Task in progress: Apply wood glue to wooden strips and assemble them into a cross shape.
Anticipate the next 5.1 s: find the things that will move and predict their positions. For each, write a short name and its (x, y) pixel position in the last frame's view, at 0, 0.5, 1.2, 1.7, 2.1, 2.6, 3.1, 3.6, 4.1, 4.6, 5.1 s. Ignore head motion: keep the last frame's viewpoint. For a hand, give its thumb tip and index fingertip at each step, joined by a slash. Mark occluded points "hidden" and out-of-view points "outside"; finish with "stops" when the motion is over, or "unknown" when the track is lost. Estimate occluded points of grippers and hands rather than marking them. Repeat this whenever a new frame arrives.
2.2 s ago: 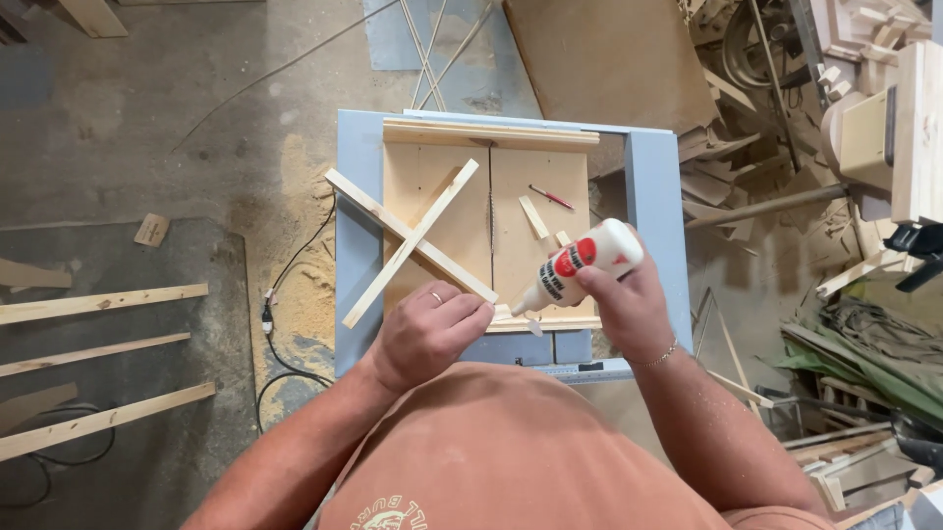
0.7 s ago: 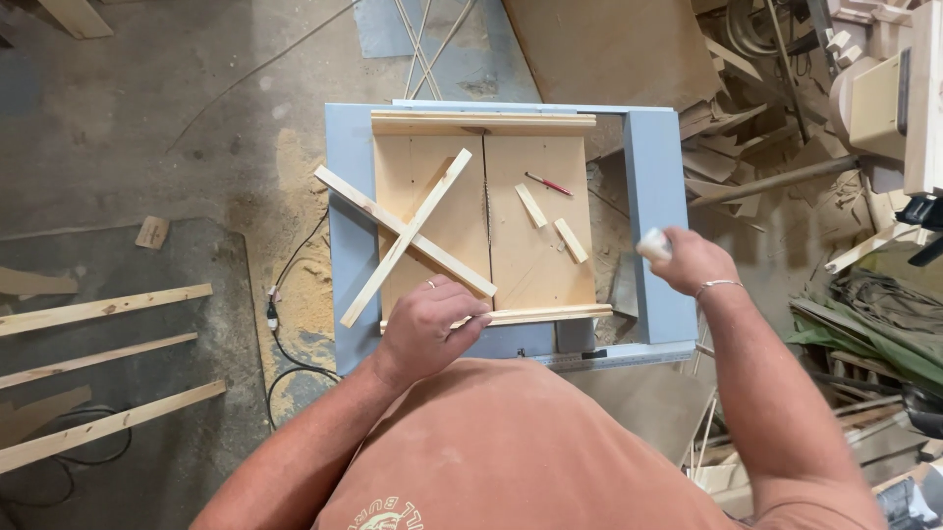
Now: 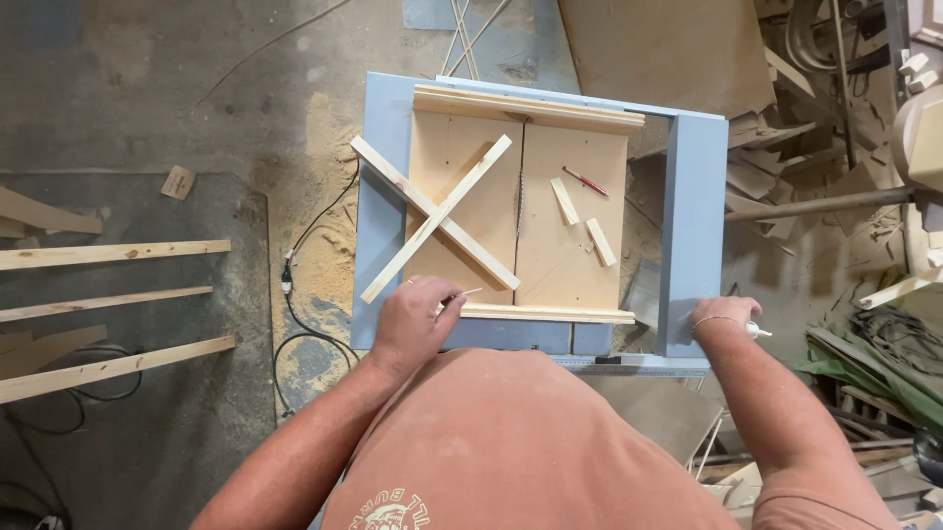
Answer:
small thin wooden shim: (470, 291) (476, 263) (459, 217) (453, 227) (449, 225) (449, 220) (446, 219) (447, 218) (447, 217) (443, 211) hidden
left hand: (460, 299)/(461, 300) (469, 269)/(469, 277) (434, 241)/(405, 219) (435, 246)/(409, 246) (434, 244)/(410, 247) (434, 251)/(415, 248) (438, 237)/(419, 229) (435, 226)/(439, 229) (436, 223)/(436, 232) (438, 216)/(440, 223) (439, 212)/(440, 224)
right hand: (704, 311)/(712, 315) (504, 282)/(497, 281) (465, 222)/(463, 231) (458, 228)/(461, 229) (453, 225)/(457, 227) (453, 216)/(456, 220) (453, 211)/(450, 210) (452, 205)/(450, 213) (454, 219)/(458, 236) (450, 209)/(453, 225) (448, 205)/(450, 227)

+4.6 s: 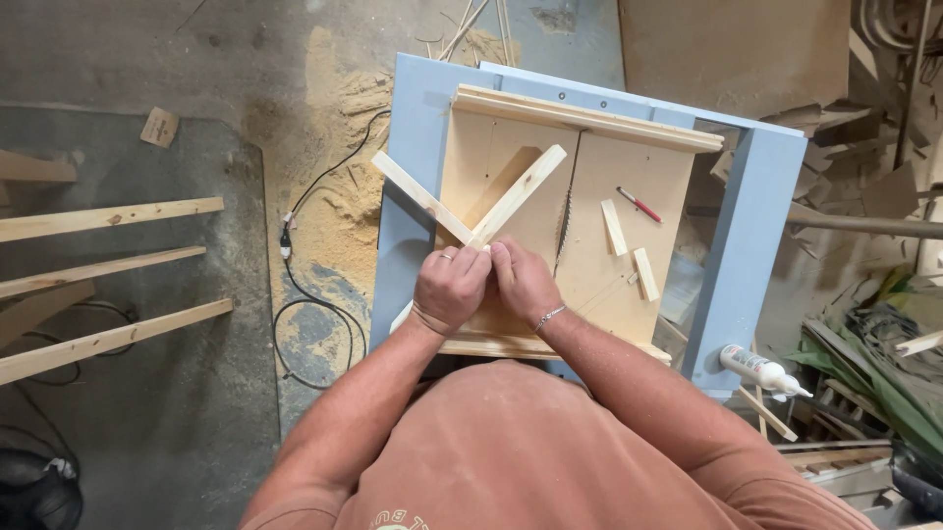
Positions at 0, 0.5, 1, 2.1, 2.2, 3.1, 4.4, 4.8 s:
left hand: (482, 258)/(483, 265) (483, 254)/(482, 265) (485, 251)/(478, 267) (481, 258)/(475, 239) (482, 260)/(473, 239) (477, 257)/(475, 267) (457, 276)/(442, 265) (449, 273)/(433, 268)
right hand: (493, 244)/(493, 257) (491, 240)/(488, 258) (489, 241)/(491, 255) (490, 239)/(490, 254) (493, 236)/(491, 253) (487, 252)/(490, 259) (509, 233)/(510, 230) (490, 295)/(505, 267)

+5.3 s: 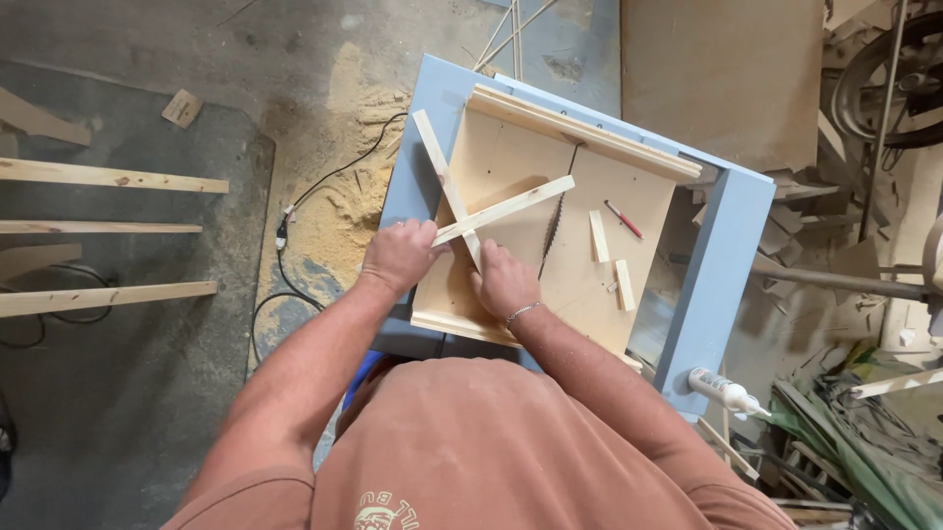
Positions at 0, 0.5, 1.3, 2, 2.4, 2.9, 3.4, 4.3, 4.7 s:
left hand: (451, 248)/(425, 239) (448, 245)/(425, 238) (435, 245)/(429, 247) stops
right hand: (471, 273)/(488, 262) (473, 274)/(486, 259) (464, 248)/(465, 221) (470, 228)/(479, 227) (468, 231)/(478, 231) (477, 225)/(482, 240) stops

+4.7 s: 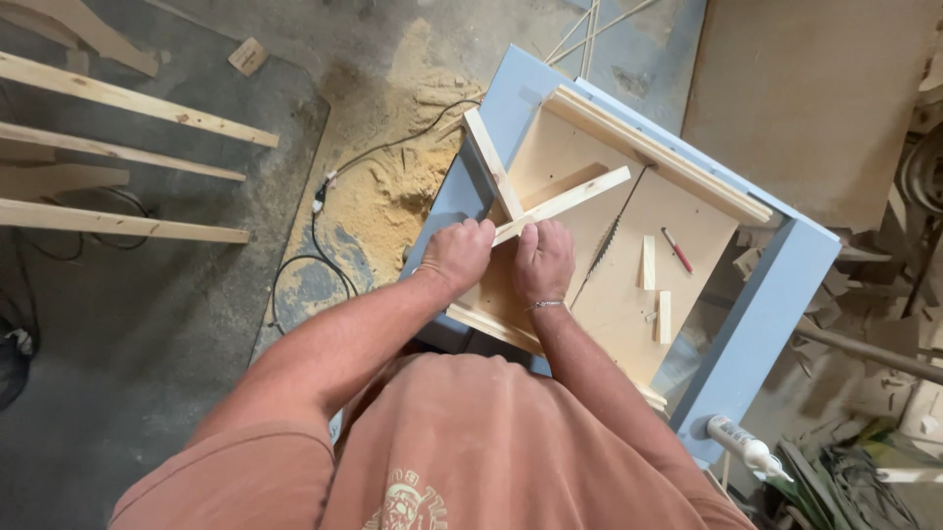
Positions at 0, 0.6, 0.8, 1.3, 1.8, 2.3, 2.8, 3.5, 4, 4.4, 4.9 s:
X-shaped cross of wooden strips: (522, 222) (522, 222) (523, 222) (523, 222) (522, 220) (519, 222) (539, 203) (543, 226) (538, 231) stops
left hand: (481, 237)/(481, 240) (514, 241)/(511, 220) (521, 237)/(524, 230) (529, 232)/(521, 237) (530, 228)/(520, 235) (499, 235)/(491, 222) (496, 228)/(473, 221) (508, 198)/(521, 177) (553, 270)/(536, 202) (548, 268)/(517, 196) (533, 253)/(516, 198)
right hand: (530, 224)/(530, 241) (521, 273)/(540, 248) (513, 250)/(532, 235) (510, 238)/(528, 246) (521, 247)/(526, 247) (512, 260)/(533, 245) (533, 284)/(553, 256) (558, 297)/(578, 295) (546, 302)/(561, 291) (550, 297)/(569, 296) (530, 241)/(553, 240)

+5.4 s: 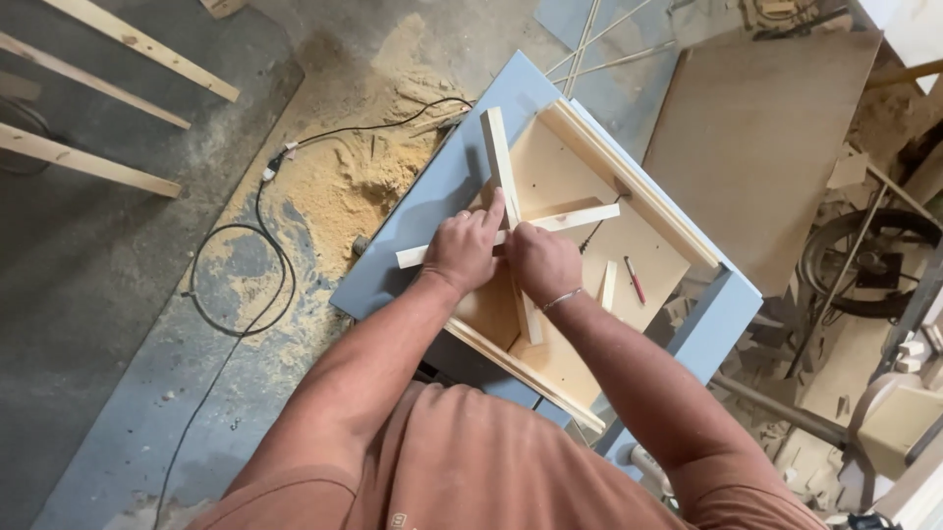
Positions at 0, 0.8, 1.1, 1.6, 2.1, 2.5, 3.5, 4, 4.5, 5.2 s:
left hand: (493, 251)/(502, 191) (501, 256)/(501, 188) (498, 251)/(501, 189) (495, 257)/(501, 188) (516, 271)/(500, 188) (515, 274)/(500, 188) (495, 256)/(503, 190) (503, 266)/(504, 190) (509, 260)/(501, 188) (502, 262)/(503, 189)
right hand: (503, 241)/(523, 248) (507, 247)/(528, 256) (508, 239)/(521, 250) (503, 240)/(525, 253) (498, 224)/(516, 226) (505, 230)/(515, 229) (504, 238)/(522, 253) (510, 229)/(533, 246) (512, 242)/(530, 254) (509, 239)/(530, 253)

